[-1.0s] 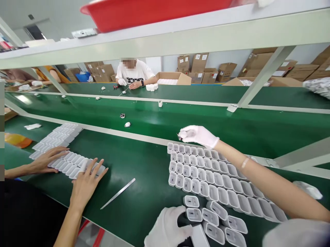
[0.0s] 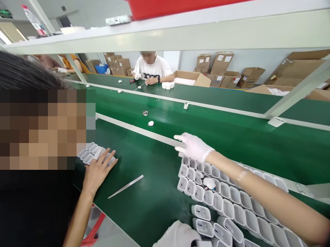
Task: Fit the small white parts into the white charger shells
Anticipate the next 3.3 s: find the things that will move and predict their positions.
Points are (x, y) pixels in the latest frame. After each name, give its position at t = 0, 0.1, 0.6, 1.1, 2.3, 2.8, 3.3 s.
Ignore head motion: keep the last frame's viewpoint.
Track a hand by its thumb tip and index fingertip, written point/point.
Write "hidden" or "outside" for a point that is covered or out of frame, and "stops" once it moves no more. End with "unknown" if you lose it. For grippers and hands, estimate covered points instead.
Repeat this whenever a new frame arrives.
white part with circuit board: (151, 123) (151, 123) (163, 130) (175, 133) (211, 213) (196, 207) (186, 207)
white charger shell: (203, 244) (197, 240) (180, 228) (172, 197) (187, 207) stops
left hand: (107, 167)/(115, 158) (116, 168)/(116, 158) (113, 176)/(114, 161) (157, 186)/(152, 175) (192, 201)/(195, 195) (188, 198)/(189, 191) (127, 165)/(128, 162)
right hand: (176, 148)/(174, 140) (162, 134)/(163, 129) (163, 131)/(164, 128) (172, 136)/(172, 131) (208, 222)/(200, 207) (205, 219)/(198, 206) (196, 214)/(189, 191)

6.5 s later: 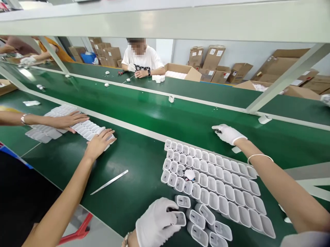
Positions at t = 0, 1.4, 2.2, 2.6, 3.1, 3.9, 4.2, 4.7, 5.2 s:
white part with circuit board: (217, 130) (200, 207) (197, 207) (195, 205) (194, 203) (195, 204) (197, 205) (197, 204) (195, 209)
white charger shell: (178, 219) (184, 207) (183, 207) (181, 205) (181, 203) (181, 206) (182, 207) (182, 203) (182, 209)
left hand: (177, 222)/(176, 216) (178, 199)/(187, 195) (180, 201)/(186, 194) (181, 198)/(187, 196) (182, 196)/(186, 195) (181, 198)/(186, 198) (182, 200)/(187, 198) (180, 197)/(185, 194) (178, 201)/(187, 198)
right hand: (211, 132)/(212, 130) (200, 216)/(197, 197) (201, 215)/(195, 208) (201, 212)/(193, 209) (200, 211)/(192, 214) (206, 218)/(195, 225) (208, 220)/(196, 227) (204, 223)/(191, 208) (202, 223)/(194, 203)

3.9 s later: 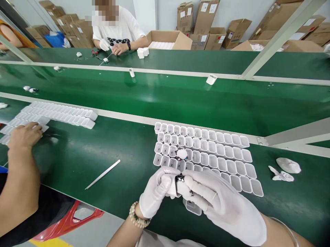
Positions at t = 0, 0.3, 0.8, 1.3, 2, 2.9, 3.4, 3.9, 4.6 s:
white part with circuit board: (182, 186) (183, 188) (179, 188) (177, 191) (174, 190) (170, 188) (167, 185) (170, 188) hidden
white charger shell: (172, 185) (173, 188) (167, 185) (164, 190) (159, 189) (159, 188) (161, 185) (166, 188) (187, 192)
left hand: (170, 180)/(178, 176) (171, 181)/(179, 177) (169, 178)/(176, 173) (167, 183)/(178, 177) (167, 183)/(179, 177) (169, 182)/(179, 177) (167, 180)/(178, 175) (166, 181)/(177, 181) (187, 188)/(184, 161)
right hand: (197, 192)/(187, 200) (199, 194)/(187, 202) (194, 199)/(181, 186) (194, 198)/(184, 181) (197, 197)/(185, 182) (193, 202)/(178, 187) (186, 195)/(174, 177) (183, 201)/(169, 177) (189, 173)/(190, 185)

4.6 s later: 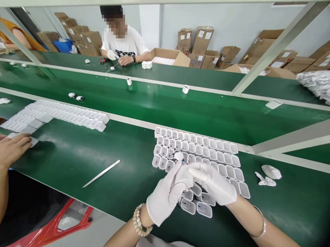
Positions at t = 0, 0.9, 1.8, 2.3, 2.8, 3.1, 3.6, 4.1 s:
white part with circuit board: (178, 156) (178, 156) (180, 161) (168, 191) (164, 187) (165, 188) (165, 189) (160, 188)
white part with circuit board: hidden (205, 123) (213, 129) stops
white charger shell: (185, 176) (203, 126) (327, 147) stops
white charger shell: hidden (171, 184) (156, 192) (159, 193) (157, 189) stops
left hand: (183, 184)/(181, 162) (168, 187)/(172, 189) (165, 200)/(160, 183) (156, 194)/(164, 186) (157, 190)/(164, 184) (158, 189)/(164, 184) (160, 190)/(165, 186) (158, 186)/(164, 184)
right hand: (186, 170)/(186, 182) (198, 120)/(200, 117) (185, 168)/(178, 157) (178, 200)/(167, 186) (178, 198)/(165, 185) (178, 197)/(168, 194) (177, 199)/(169, 201) (170, 200)/(168, 196)

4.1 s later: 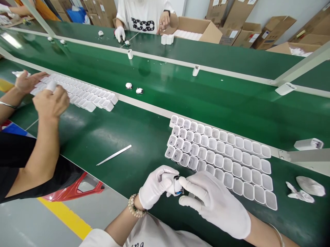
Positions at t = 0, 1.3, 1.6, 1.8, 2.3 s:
white part with circuit board: (178, 186) (287, 121) outside stops
white charger shell: (172, 185) (286, 124) outside stops
left hand: (172, 180)/(177, 177) (155, 143)/(158, 135) (168, 128)/(167, 122) (128, 118)/(132, 113) (120, 124)/(124, 119)
right hand: (182, 195)/(181, 190) (239, 119)/(241, 117) (258, 134)/(268, 127) (264, 155)/(261, 146) (268, 161)/(262, 152)

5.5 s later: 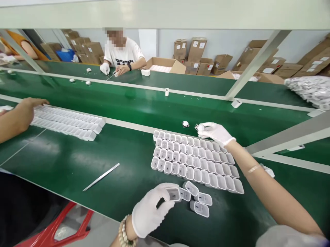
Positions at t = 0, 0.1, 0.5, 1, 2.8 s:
white part with circuit board: (200, 128) (199, 134) (195, 185) (191, 186) (176, 193)
white charger shell: (173, 194) (175, 191) (178, 187) (176, 183) (169, 190)
left hand: (171, 202)/(174, 202) (175, 198)/(174, 189) (175, 185)/(176, 178) (177, 182)/(180, 176) (166, 185)/(175, 180)

